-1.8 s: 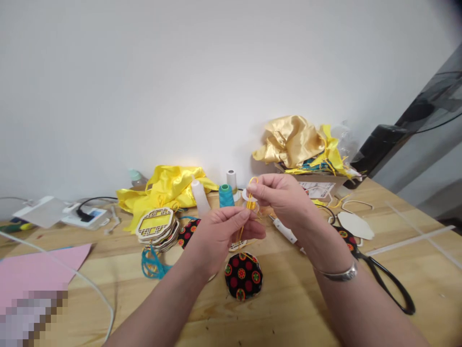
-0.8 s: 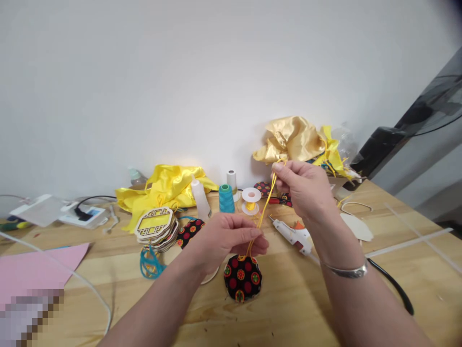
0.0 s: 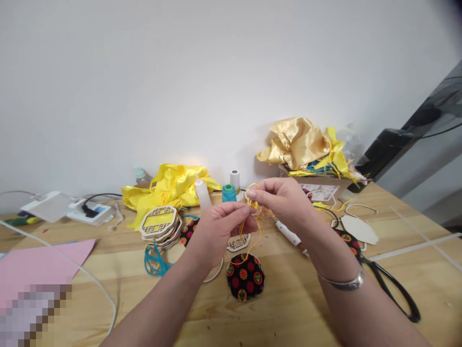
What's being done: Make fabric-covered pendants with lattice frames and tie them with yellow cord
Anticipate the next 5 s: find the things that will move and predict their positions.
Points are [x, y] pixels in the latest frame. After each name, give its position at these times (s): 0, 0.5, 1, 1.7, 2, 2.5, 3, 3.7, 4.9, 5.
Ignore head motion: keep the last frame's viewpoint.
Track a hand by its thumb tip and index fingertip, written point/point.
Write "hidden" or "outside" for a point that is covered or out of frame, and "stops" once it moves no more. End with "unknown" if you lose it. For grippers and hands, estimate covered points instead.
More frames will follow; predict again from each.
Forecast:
yellow cord: [248, 208] [249, 212] [251, 209] [252, 208] [252, 208] [249, 206] [246, 208] [250, 202] [254, 198] [256, 196]
right hand: [248, 192]/[251, 204] [249, 186]/[256, 198] [257, 181]/[259, 192] [257, 176]/[255, 195] [252, 185]/[256, 199] [255, 185]/[262, 195] [256, 195]/[252, 199] [261, 178]/[264, 189] [260, 176]/[266, 189] [265, 173]/[270, 184]

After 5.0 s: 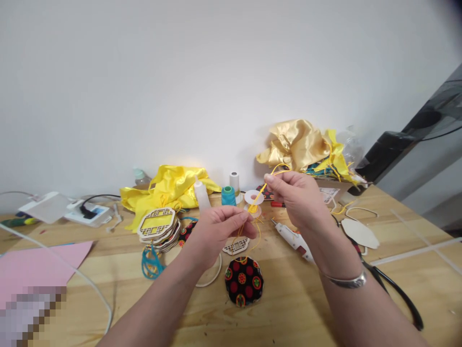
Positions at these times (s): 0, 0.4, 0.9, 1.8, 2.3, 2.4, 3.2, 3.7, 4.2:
yellow cord: [256, 200] [263, 191] [246, 227] [241, 206] [240, 204] stops
left hand: [252, 213]/[255, 222] [249, 211]/[253, 223] [245, 218]/[244, 237] [240, 205]/[243, 210] [240, 203]/[244, 201] [240, 204]/[246, 201] stops
right hand: [264, 175]/[269, 187] [279, 166]/[282, 179] [267, 195]/[254, 194] [242, 200]/[243, 208] stops

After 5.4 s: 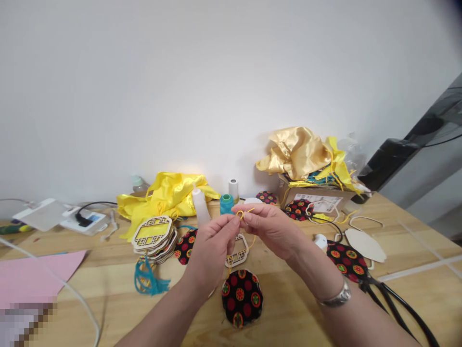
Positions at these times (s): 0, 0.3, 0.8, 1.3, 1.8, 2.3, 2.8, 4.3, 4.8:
yellow cord: [241, 217] [242, 224] [253, 213] [262, 206] [252, 226] [238, 302] [234, 280] [225, 328] [222, 330]
left hand: [239, 217]/[243, 233] [246, 221]/[248, 234] [248, 223]/[251, 236] [250, 223]/[252, 237] [238, 245]/[264, 270] [243, 272]/[246, 284] [240, 274]/[238, 288] [231, 265]/[233, 272] [230, 267]/[233, 273]
right hand: [243, 217]/[235, 212] [242, 217]/[247, 227] [270, 186]/[270, 194] [288, 176]/[287, 184] [255, 213]/[254, 223] outside outside unknown

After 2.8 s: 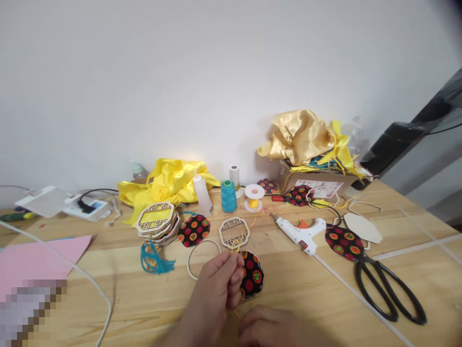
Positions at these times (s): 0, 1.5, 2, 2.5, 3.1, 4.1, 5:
yellow cord: [235, 258] [228, 300] [226, 301] [225, 295] [228, 295] [225, 298] [225, 299]
large black scissors: [372, 269] hidden hidden hidden [256, 267] [282, 286] [267, 265]
left hand: [242, 253]/[240, 266] [232, 245]/[234, 252] [232, 247]/[235, 253] [235, 246]/[239, 249] [238, 251]/[243, 250] [234, 247]/[237, 250] [238, 247]/[242, 246]

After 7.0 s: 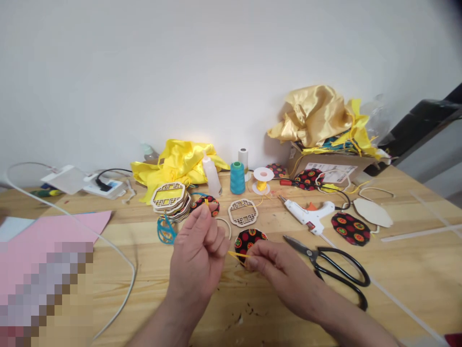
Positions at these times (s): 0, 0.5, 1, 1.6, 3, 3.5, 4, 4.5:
yellow cord: [234, 254] [220, 233] [238, 256] [239, 253] [232, 271] [228, 269] [227, 267] [231, 267]
large black scissors: [323, 261] [323, 261] [323, 261] [323, 261] [323, 261] [319, 256] [359, 239] [370, 236]
left hand: [209, 210]/[217, 209] [216, 215]/[223, 217] [213, 215]/[219, 215] [211, 214]/[217, 214] [246, 231]/[247, 243] [239, 227]/[240, 231] [233, 226]/[236, 228] [242, 223]/[245, 228]
right hand: [251, 258]/[254, 277] [227, 270]/[219, 239] [254, 247]/[256, 272] [259, 249]/[257, 259] [317, 225]/[324, 231] [324, 257]/[328, 257] [373, 263]/[367, 239] [339, 214]/[331, 208]

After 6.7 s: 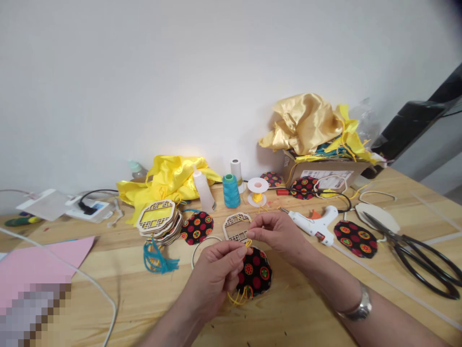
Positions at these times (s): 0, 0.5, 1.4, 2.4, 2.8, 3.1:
yellow cord: [245, 255] [239, 245] [239, 244] [240, 242] stops
left hand: [246, 248]/[248, 253] [241, 240]/[242, 244] [238, 239]/[241, 249] [242, 242]/[243, 232] [240, 239]/[242, 237] [239, 238]/[241, 240]
right hand: [245, 234]/[249, 236] [244, 236]/[239, 238] [245, 234]/[243, 242] [243, 237]/[245, 255] [241, 236]/[243, 256] [242, 238]/[242, 252]

